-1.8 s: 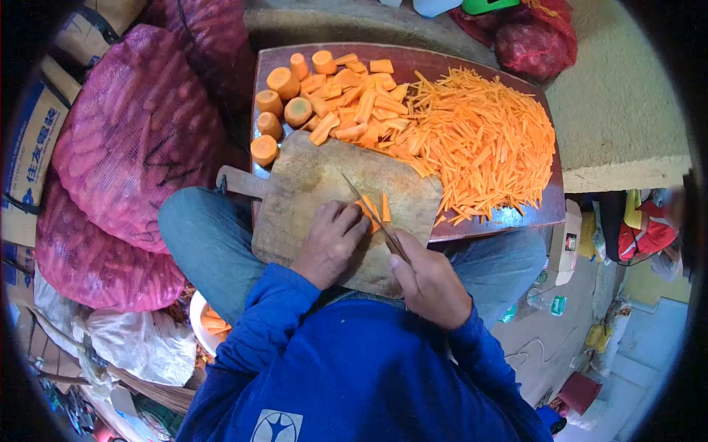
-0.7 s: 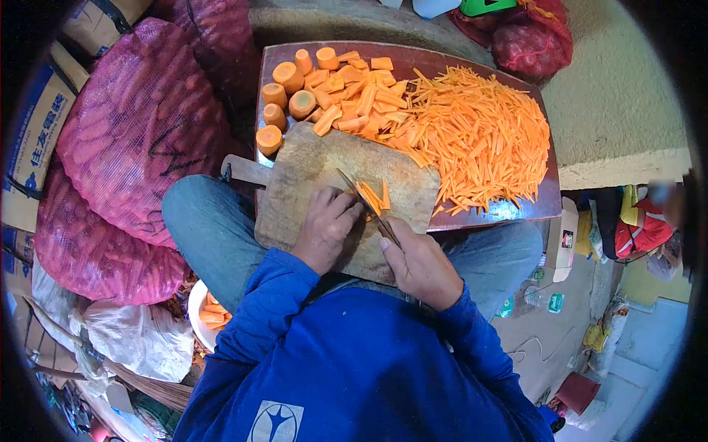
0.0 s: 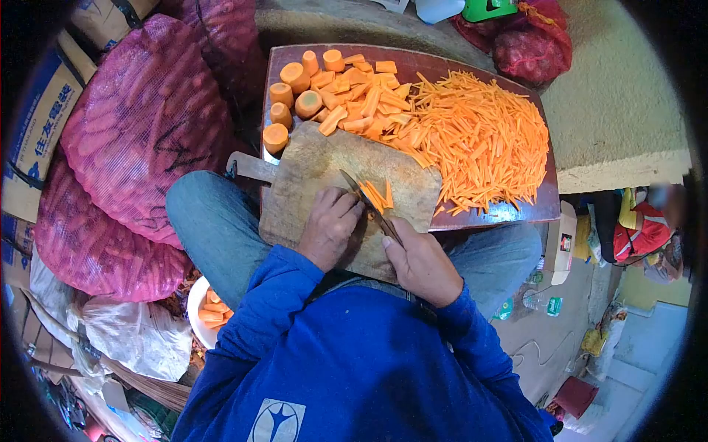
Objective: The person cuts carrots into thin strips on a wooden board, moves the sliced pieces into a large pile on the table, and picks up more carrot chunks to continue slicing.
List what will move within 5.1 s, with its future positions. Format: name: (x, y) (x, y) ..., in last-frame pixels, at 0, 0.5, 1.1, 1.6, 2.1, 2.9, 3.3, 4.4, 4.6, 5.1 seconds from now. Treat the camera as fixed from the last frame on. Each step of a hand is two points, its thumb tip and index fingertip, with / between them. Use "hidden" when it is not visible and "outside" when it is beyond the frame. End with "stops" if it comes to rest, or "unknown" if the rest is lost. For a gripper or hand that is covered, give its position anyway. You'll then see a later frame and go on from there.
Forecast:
kitchen knife with wooden handle: (376, 213) (396, 205) (396, 205) (411, 214) (400, 208) (457, 159) (464, 160) (415, 198) stops
bunch of thin carrot strips: (375, 197) (371, 199) (375, 196) (373, 196) (389, 182) hidden hidden hidden hidden hidden
left hand: (355, 223)/(362, 204) (356, 223)/(361, 208) (364, 220)/(369, 204) (362, 220)/(367, 205) (332, 200)/(331, 193) (394, 166)/(393, 165) (410, 144)/(405, 137) (374, 184)/(377, 171) (375, 196)/(381, 181) (372, 199)/(378, 183)
right hand: (389, 242)/(390, 224) (406, 242)/(404, 225) (406, 234)/(409, 221) (414, 251)/(416, 229) (415, 240)/(414, 226) (470, 179)/(457, 175) (469, 184)/(460, 176) (424, 224)/(420, 216) (423, 237)/(417, 222) (423, 228)/(424, 217)

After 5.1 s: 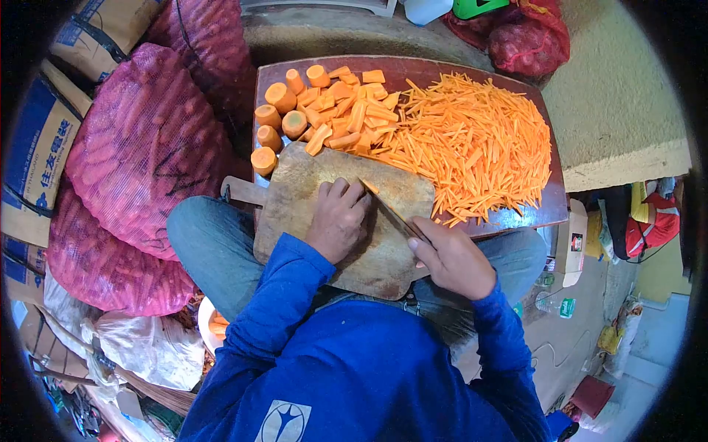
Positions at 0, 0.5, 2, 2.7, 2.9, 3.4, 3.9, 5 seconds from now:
kitchen knife with wooden handle: (397, 219) (380, 207) (447, 173) (421, 209) (396, 224) (386, 246) (379, 234) (367, 229)
flat carrot slice: hidden hidden hidden (331, 166) (367, 219) (366, 222) (367, 222) (361, 207)
left hand: (363, 217)/(367, 201) (358, 218)/(363, 200) (340, 187)/(336, 177) (337, 178)/(328, 152) (371, 227)/(364, 206) (360, 241)/(367, 222) (357, 241)/(360, 225) (355, 241)/(356, 227)
right hand: (411, 246)/(413, 235) (395, 233)/(400, 221) (454, 196)/(449, 193) (428, 238)/(428, 225) (411, 254)/(407, 240) (401, 278)/(400, 266) (389, 265)/(394, 254) (381, 259)/(384, 246)

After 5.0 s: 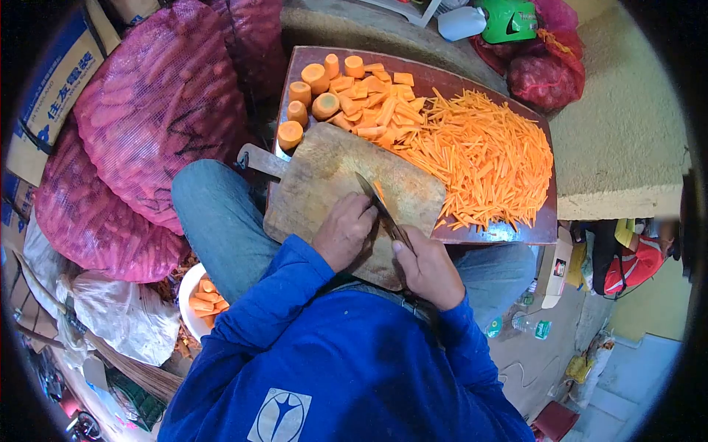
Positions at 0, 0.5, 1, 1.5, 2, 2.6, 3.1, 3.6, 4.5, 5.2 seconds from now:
kitchen knife with wooden handle: (385, 217) (387, 203) (414, 211) (441, 194) (433, 206) (426, 214) (401, 207) (401, 235) (408, 223) (409, 219)
flat carrot slice: (379, 196) (386, 219) hidden hidden hidden hidden hidden hidden hidden hidden
flat carrot slice: hidden hidden hidden hidden hidden (380, 186) (363, 186) (361, 204) (360, 200) (358, 197)
left hand: (368, 228)/(373, 214) (367, 226)/(374, 211) (352, 192)/(351, 191) (369, 197)/(369, 182) (390, 116)/(389, 103) (360, 192)/(376, 180) (337, 211)/(342, 180) (346, 209)/(355, 193) (355, 212)/(357, 196) (359, 212)/(358, 192)
right hand: (396, 246)/(398, 235) (397, 233)/(396, 220) (428, 237)/(423, 234) (447, 224)/(447, 218) (438, 237)/(438, 230) (431, 240)/(434, 230) (414, 235)/(415, 230) (416, 263)/(412, 249) (420, 247)/(417, 244) (425, 237)/(422, 242)

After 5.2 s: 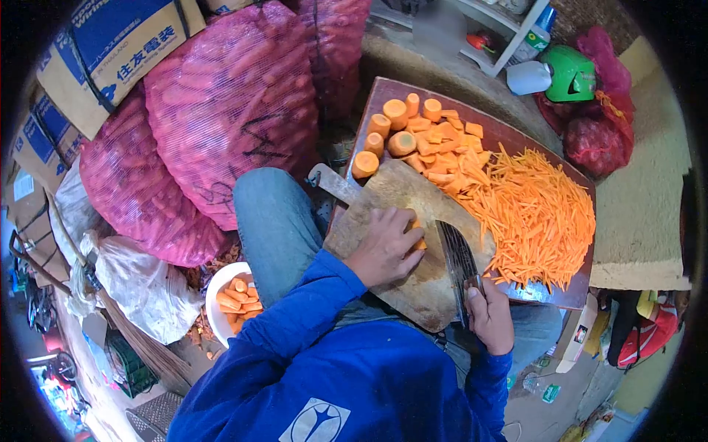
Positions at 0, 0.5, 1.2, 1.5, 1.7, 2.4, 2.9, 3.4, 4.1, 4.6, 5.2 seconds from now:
kitchen knife with wooden handle: (461, 267) (457, 262) (457, 261) (457, 261) (444, 261) (435, 264) (432, 269) (431, 258) (432, 273) (435, 255) (420, 272)
flat carrot slice: (419, 238) (420, 237) (420, 240) (424, 248) (426, 253) (428, 256) (430, 258) (433, 256) (428, 247) stops
long carrot slice: hidden hidden hidden hidden hidden hidden hidden hidden (398, 245) (406, 248) (415, 256)
left hand: (417, 252)/(420, 234) (418, 251)/(418, 234) (414, 257)/(420, 233) (413, 260)/(422, 240) (412, 267)/(423, 250) (414, 265)/(417, 254) (413, 266)/(419, 255) (413, 263)/(417, 252) (399, 259)/(393, 246) (401, 263)/(402, 253) (392, 272)/(403, 256)
right hand: (472, 287)/(468, 291) (463, 290)/(459, 287) (464, 290)/(462, 289) (463, 290)/(462, 286) (451, 296)/(453, 277) (438, 294)/(443, 273) (434, 300)/(439, 281) (432, 289)/(437, 271) (438, 307)/(442, 288) (436, 289)/(441, 271) (421, 303)/(428, 286)

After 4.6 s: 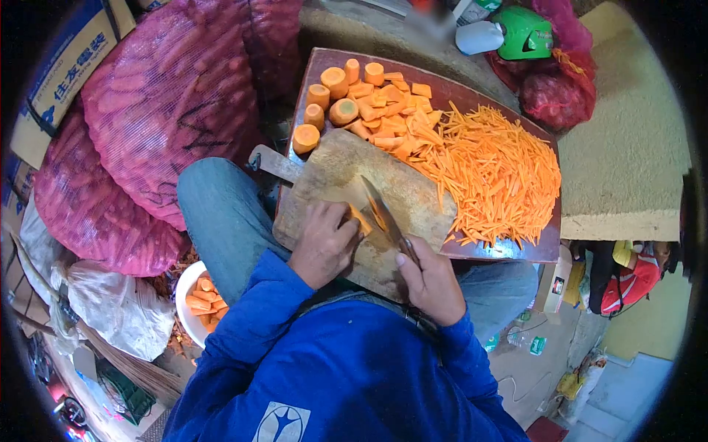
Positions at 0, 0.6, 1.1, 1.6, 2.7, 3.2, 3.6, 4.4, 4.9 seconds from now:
kitchen knife with wooden handle: (391, 223) (378, 243) (366, 230) (369, 239) (369, 240) (377, 232) (389, 231) stops
left hand: (356, 237)/(355, 225) (349, 247)/(358, 229) (351, 239)/(356, 224) (351, 240)/(354, 226) (353, 234)/(351, 223) (355, 230)/(352, 219) (360, 227)/(355, 209) (367, 235)/(363, 222) (352, 221)/(353, 209)
right hand: (397, 259)/(400, 239) (384, 277)/(389, 257) (379, 264)/(383, 244) (378, 270)/(383, 253) (378, 271)/(383, 255) (385, 268)/(388, 249) (397, 266)/(398, 250) (401, 254)/(399, 269) (396, 259)/(391, 258)

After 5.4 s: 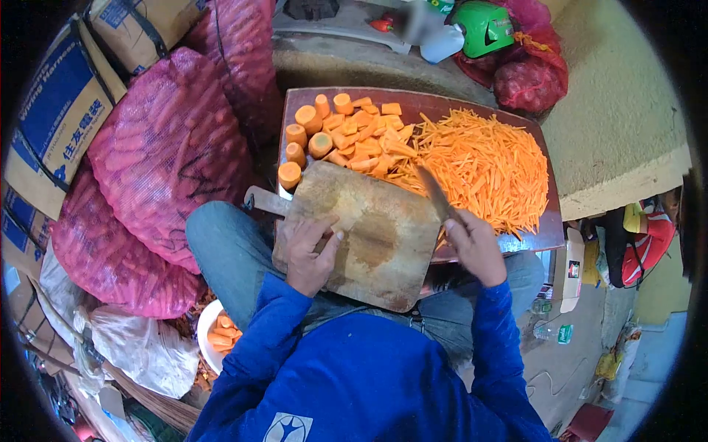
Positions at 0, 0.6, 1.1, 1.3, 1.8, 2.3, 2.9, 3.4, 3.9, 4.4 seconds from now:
kitchen knife with wooden handle: (441, 203) (429, 195) (431, 217) (430, 219) (429, 209) (422, 215) stops
handful of carrot slices: hidden hidden hidden hidden hidden hidden hidden (401, 134) (406, 135) (408, 117)
left hand: (336, 236)/(335, 219) (385, 159)/(383, 145) (436, 194)/(440, 155) (429, 202)/(434, 168) (414, 147)/(412, 126) (361, 124)/(365, 111) (397, 128)/(399, 118) (398, 137)/(404, 130) (398, 141)/(405, 137) (413, 125)/(415, 117)
right hand: (448, 223)/(446, 221) (443, 226)/(451, 209) (429, 246)/(441, 238) (426, 248)/(438, 241) (432, 246)/(444, 237) (428, 252)/(441, 245) stops

